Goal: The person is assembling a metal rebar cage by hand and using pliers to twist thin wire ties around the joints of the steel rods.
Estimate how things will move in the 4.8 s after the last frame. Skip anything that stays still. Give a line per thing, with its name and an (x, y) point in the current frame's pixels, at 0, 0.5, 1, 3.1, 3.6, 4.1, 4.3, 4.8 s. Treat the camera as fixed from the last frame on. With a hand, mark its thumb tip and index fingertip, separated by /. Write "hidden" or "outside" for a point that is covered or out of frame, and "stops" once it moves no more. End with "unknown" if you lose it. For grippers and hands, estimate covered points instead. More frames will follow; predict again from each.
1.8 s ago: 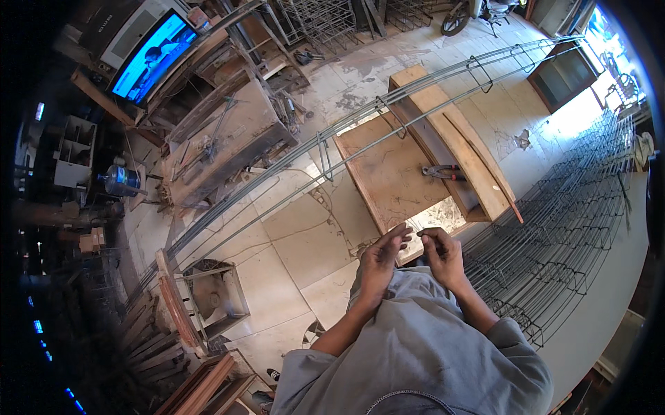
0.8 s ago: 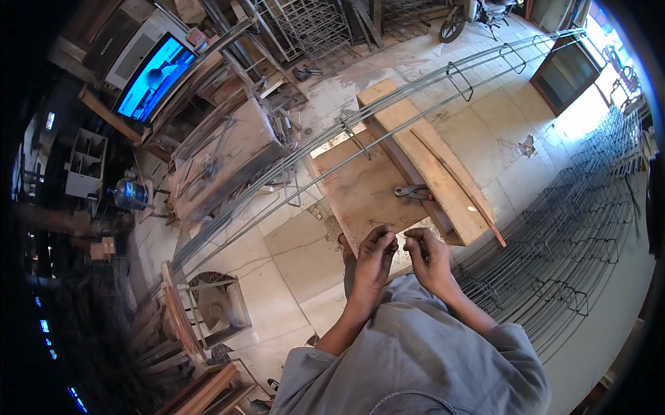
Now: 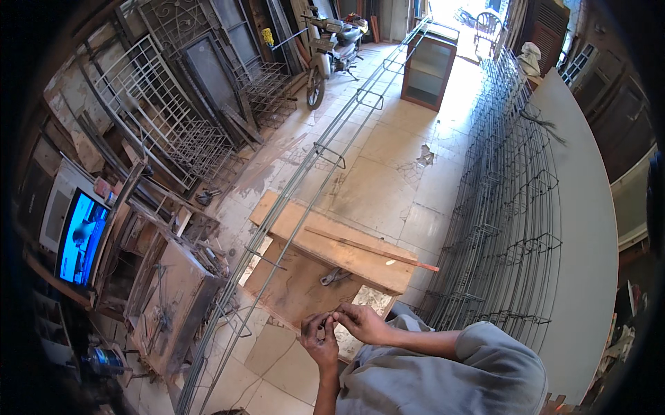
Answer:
thin wire tie: (334, 314) (333, 325) (321, 306) hidden (323, 264) (277, 281) (283, 303) (307, 312)
left hand: (331, 317)/(326, 316) (328, 349)/(336, 337) (317, 314)/(318, 304) unknown
right hand: (335, 317)/(336, 317) (335, 313)/(334, 314) (320, 310)/(321, 313) (555, 380)/(599, 341) (512, 371)/(524, 315) (290, 277)/(283, 276) (302, 294)/(293, 303) (309, 315)/(310, 322)

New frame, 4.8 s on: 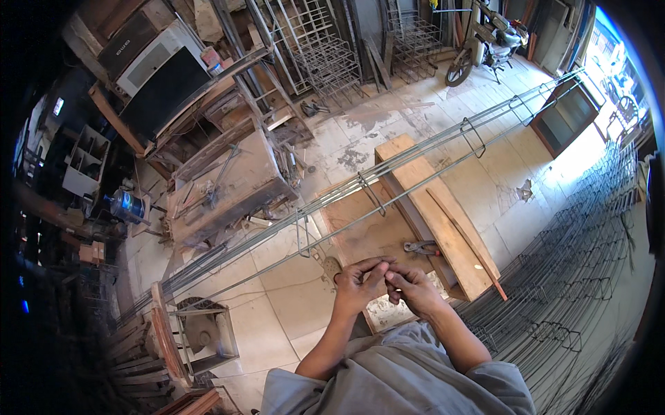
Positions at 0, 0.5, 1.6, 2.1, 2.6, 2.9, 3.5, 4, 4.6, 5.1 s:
thin wire tie: (388, 268) (388, 250) (382, 214) (383, 211) stops
left hand: (385, 263)/(389, 259) (379, 230)/(365, 224) (376, 209)/(373, 208) (377, 204)/(376, 206) (378, 203)/(376, 206) (378, 206)/(376, 206) (377, 210)/(375, 208) (378, 213)/(378, 209) (381, 215)/(381, 206) (384, 219)/(382, 206)
right hand: (388, 272)/(383, 279) (391, 256)/(390, 258) (389, 222)/(389, 223) (388, 217)/(388, 219) (390, 215)/(391, 211) (389, 217)/(390, 209) (389, 218)/(389, 212) (389, 219)/(389, 215) (390, 219)/(389, 211) (394, 214)/(390, 211)

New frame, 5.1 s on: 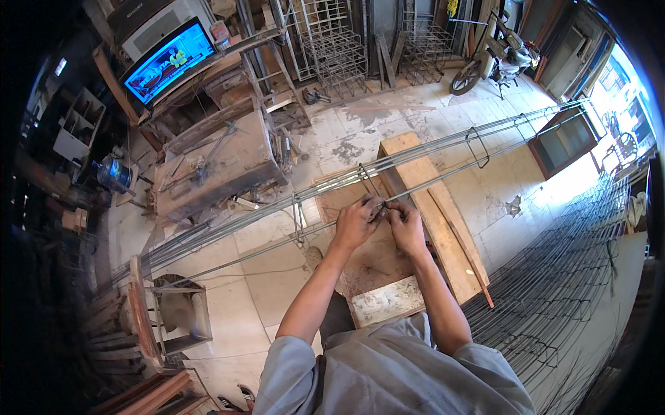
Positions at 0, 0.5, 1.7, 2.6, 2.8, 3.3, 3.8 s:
right hand: (392, 210)/(387, 207) (399, 202)/(402, 200) (383, 187)/(387, 188) (386, 226)/(386, 208) (385, 215)/(386, 193) (382, 220)/(382, 206) (381, 218)/(385, 204)

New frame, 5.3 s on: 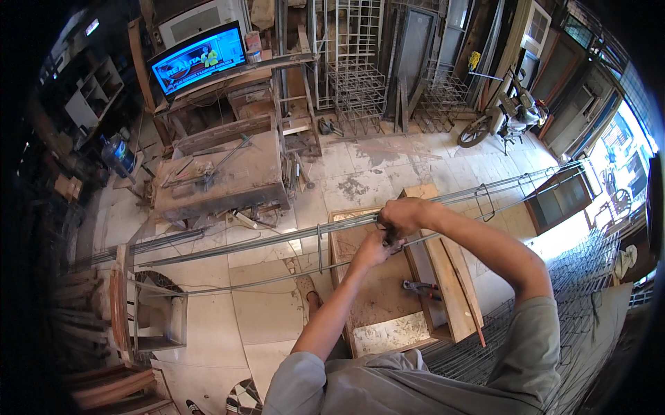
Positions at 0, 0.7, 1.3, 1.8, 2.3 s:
thin wire tie: (393, 238) (399, 246) (401, 244) (407, 236) (397, 229)
left hand: (403, 245)/(396, 242) (398, 239)/(391, 240) (397, 239)/(391, 236) (405, 237)/(405, 231) (397, 222)/(393, 215)
right hand: (396, 237)/(395, 228) (405, 250)/(406, 242) (408, 249)/(409, 243) (405, 253)/(407, 237) (411, 253)/(400, 246)

